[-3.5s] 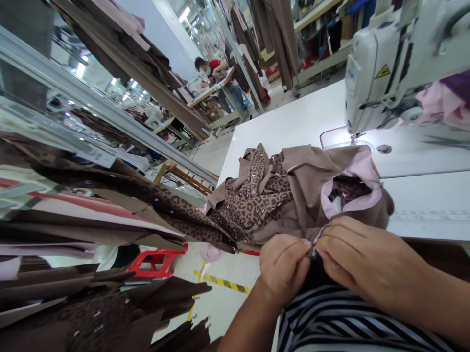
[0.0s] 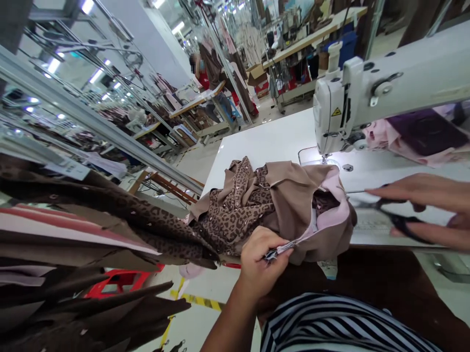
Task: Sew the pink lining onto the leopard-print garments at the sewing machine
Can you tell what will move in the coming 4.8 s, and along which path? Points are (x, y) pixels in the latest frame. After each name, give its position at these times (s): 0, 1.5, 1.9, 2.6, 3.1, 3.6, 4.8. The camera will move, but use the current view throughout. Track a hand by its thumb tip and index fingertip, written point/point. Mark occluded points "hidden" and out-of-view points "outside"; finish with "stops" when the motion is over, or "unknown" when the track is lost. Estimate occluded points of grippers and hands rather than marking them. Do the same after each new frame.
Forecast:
black-handled scissors: hidden (313, 240) (311, 241) (314, 243) (309, 244) (308, 247) (306, 249)
left hand: (291, 245)/(291, 246) (291, 247)/(290, 248) (292, 248)/(290, 249) (292, 249)/(291, 248) (293, 248)/(292, 250) (292, 249)/(294, 249) (298, 254)/(287, 251)

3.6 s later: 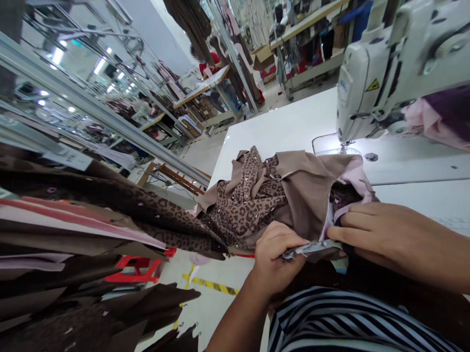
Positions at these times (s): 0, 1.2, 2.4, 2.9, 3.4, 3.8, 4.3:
brown leopard-print garment with pink lining: (286, 198) (287, 199) (286, 201) (286, 203) (284, 207) (285, 213) (279, 235)
black-handled scissors: (328, 245) (325, 248) (386, 227) (437, 199) outside stops
left hand: (310, 247)/(311, 247) (317, 253)/(305, 249) (317, 254)/(306, 249) (313, 252)/(302, 246) (302, 268)/(304, 259) (304, 278)/(301, 253) (79, 140)/(122, 168)
right hand: (345, 236)/(327, 242) (344, 236)/(327, 246) (396, 229)/(366, 209) unknown

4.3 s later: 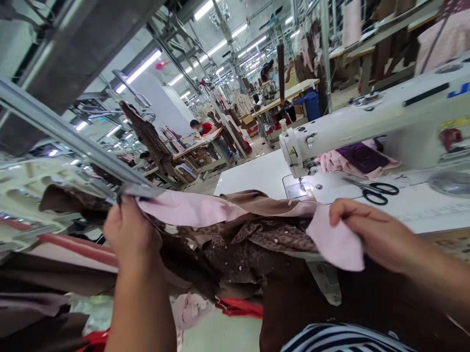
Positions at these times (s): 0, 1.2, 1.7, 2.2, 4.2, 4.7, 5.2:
brown leopard-print garment with pink lining: (250, 235) (283, 236) (292, 241) (298, 231) (291, 237) (288, 244) (301, 243)
left hand: (141, 190)/(155, 205) (266, 217)/(265, 214) (306, 221)/(298, 199) (258, 194)/(263, 192) (226, 190)/(226, 195) (249, 193)/(252, 199) (260, 234)/(250, 232)
right hand: (338, 221)/(329, 224) (348, 199)/(356, 213) (335, 184)/(338, 203) (343, 176)/(348, 192) (320, 183)/(339, 186) (307, 202)/(303, 187) (291, 187)/(303, 195)

